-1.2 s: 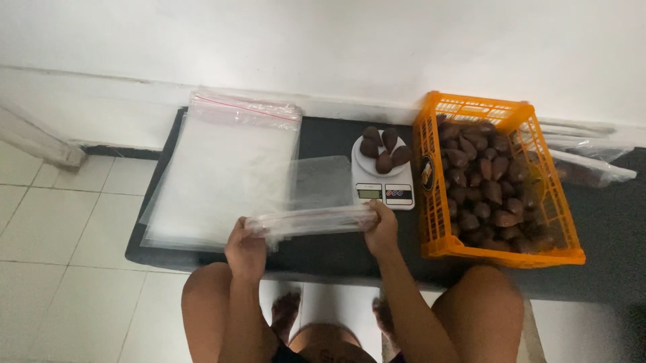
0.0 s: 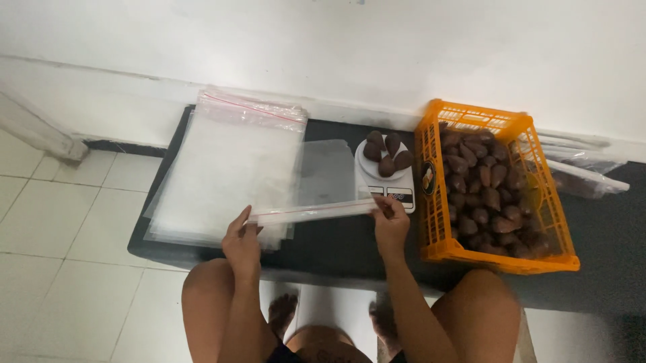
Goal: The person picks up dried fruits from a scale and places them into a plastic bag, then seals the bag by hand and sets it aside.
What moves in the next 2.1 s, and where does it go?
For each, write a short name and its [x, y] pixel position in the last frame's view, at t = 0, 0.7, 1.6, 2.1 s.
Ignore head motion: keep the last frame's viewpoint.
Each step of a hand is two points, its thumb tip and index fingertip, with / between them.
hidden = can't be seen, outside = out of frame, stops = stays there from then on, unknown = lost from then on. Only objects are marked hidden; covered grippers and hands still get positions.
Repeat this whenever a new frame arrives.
clear plastic zip bag: [315, 194] [319, 204] [317, 187] [323, 180]
left hand: [251, 220]/[248, 209] [264, 224]/[265, 228] [251, 200]/[249, 192] [257, 199]/[251, 188]
right hand: [372, 210]/[376, 198] [370, 210]/[369, 208] [381, 191]/[378, 180] [379, 196]/[384, 185]

